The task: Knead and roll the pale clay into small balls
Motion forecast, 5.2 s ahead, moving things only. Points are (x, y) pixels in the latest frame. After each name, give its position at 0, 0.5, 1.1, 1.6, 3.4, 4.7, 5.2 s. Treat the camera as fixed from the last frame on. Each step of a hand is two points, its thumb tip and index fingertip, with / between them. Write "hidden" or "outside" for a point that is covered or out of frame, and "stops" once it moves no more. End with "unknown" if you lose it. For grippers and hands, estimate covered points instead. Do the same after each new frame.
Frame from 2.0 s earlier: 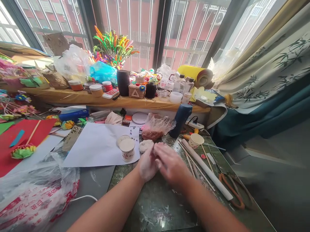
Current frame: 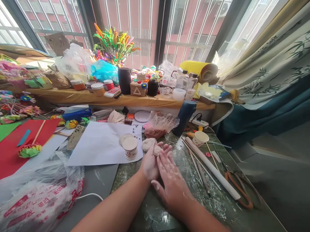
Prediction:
small pale clay ball: (158, 150) (174, 160) hidden hidden (168, 154) hidden (182, 162)
left hand: (156, 143)/(161, 144) (180, 166)/(178, 154) (178, 164)/(181, 155) (163, 148)/(164, 159) unknown
right hand: (153, 181)/(155, 157) (178, 147)/(171, 153) (184, 146)/(168, 151) (171, 149)/(162, 153) (174, 149)/(167, 152) (175, 149)/(166, 153) (186, 147)/(184, 156)

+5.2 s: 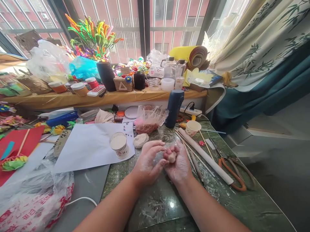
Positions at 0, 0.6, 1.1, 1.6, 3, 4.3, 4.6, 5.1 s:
small pale clay ball: (171, 157) (149, 148) (155, 156) (169, 157) hidden (147, 147) (155, 151) (169, 157)
left hand: (165, 161)/(167, 151) (156, 145)/(153, 138) (144, 143)/(161, 141) (140, 138)/(157, 137) (152, 147)/(157, 159) (154, 144)/(153, 145) (155, 143)/(149, 156) (171, 170)/(173, 152)
right hand: (175, 140)/(173, 150) (172, 145)/(162, 139) (148, 156)/(150, 150) (176, 138)/(166, 150) (160, 146)/(151, 151) (168, 142)/(154, 143) (162, 144)/(156, 151) (175, 142)/(168, 144)

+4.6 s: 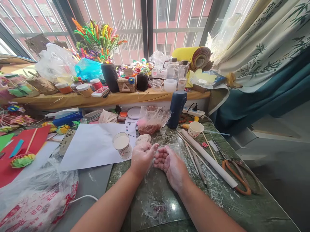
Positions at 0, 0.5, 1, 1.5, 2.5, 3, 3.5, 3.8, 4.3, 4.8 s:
small pale clay ball: (157, 151) (172, 157) (176, 164) (149, 149) (176, 163) (150, 150) (165, 154) (163, 151) stops
left hand: (157, 144)/(151, 157) (174, 171)/(176, 153) (158, 152)/(161, 144) (156, 146)/(156, 149) (159, 153)/(162, 147) (155, 147)/(159, 143) (170, 165)/(171, 146) (166, 156)/(168, 147) (164, 153)/(168, 149) (166, 163)/(172, 147)
right hand: (165, 145)/(159, 151) (178, 143)/(171, 144) (180, 141)/(180, 161) (172, 141)/(155, 144) (179, 140)/(175, 160) (170, 143)/(154, 143) unknown

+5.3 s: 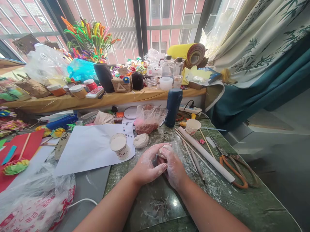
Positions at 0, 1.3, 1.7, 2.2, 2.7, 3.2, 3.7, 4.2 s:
small pale clay ball: (164, 152) (164, 158) (165, 155) (162, 155) (159, 161) (160, 154) (145, 158) hidden
left hand: (169, 167)/(169, 145) (154, 154)/(172, 151) (167, 163)/(165, 144) (167, 165)/(162, 150) (164, 181)/(161, 147) (165, 165)/(163, 147) (136, 144)/(150, 158) (160, 157)/(164, 155)
right hand: (162, 149)/(165, 160) (153, 156)/(152, 163) (166, 143)/(159, 160) (159, 151)/(155, 153) (155, 154)/(157, 164) (162, 145)/(157, 155) (159, 149)/(149, 165) (168, 142)/(159, 143)

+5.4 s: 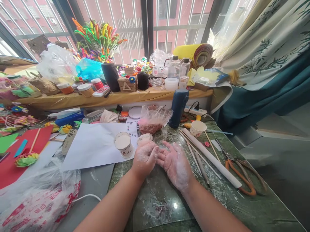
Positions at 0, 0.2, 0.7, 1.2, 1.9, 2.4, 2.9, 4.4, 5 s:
small pale clay ball: hidden hidden hidden (178, 165) (163, 154) (155, 148) (155, 146) stops
left hand: (157, 146)/(158, 153) (156, 147)/(158, 153) (161, 154)/(161, 156) (164, 158)/(167, 150) (151, 144)/(155, 157) (146, 137)/(155, 144) (148, 137)/(155, 140) (150, 138)/(161, 142) (146, 137)/(162, 139)
right hand: (174, 142)/(164, 140) (170, 143)/(162, 144) (166, 145)/(158, 150) (179, 139)/(178, 160) (172, 144)/(158, 143) (190, 127)/(190, 125) (190, 131)/(195, 133) (162, 170)/(152, 151) (160, 169)/(153, 150)

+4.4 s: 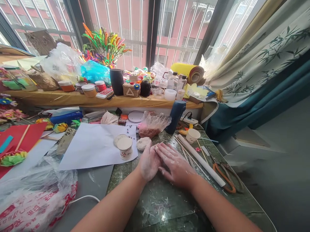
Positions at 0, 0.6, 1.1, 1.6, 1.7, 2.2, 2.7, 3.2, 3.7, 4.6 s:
small pale clay ball: (157, 148) (157, 147) (153, 146) (174, 159) (177, 161) (177, 161) (178, 161) (178, 160) (170, 158) hidden
left hand: (152, 141)/(161, 145) (148, 139)/(163, 142) (153, 141)/(155, 141) (167, 159)/(169, 152) (164, 155)/(167, 150) (166, 156)/(167, 157) (164, 150)/(157, 161) (168, 160)/(171, 149) (169, 161)/(170, 156) (177, 177)/(172, 166)
right hand: (161, 171)/(153, 153) (160, 170)/(154, 152) (167, 161)/(163, 151) (176, 145)/(175, 156) (176, 144)/(176, 158) (174, 146)/(158, 150) (166, 150)/(158, 152) (182, 145)/(179, 156) (177, 146)/(169, 156) (173, 147)/(159, 149)

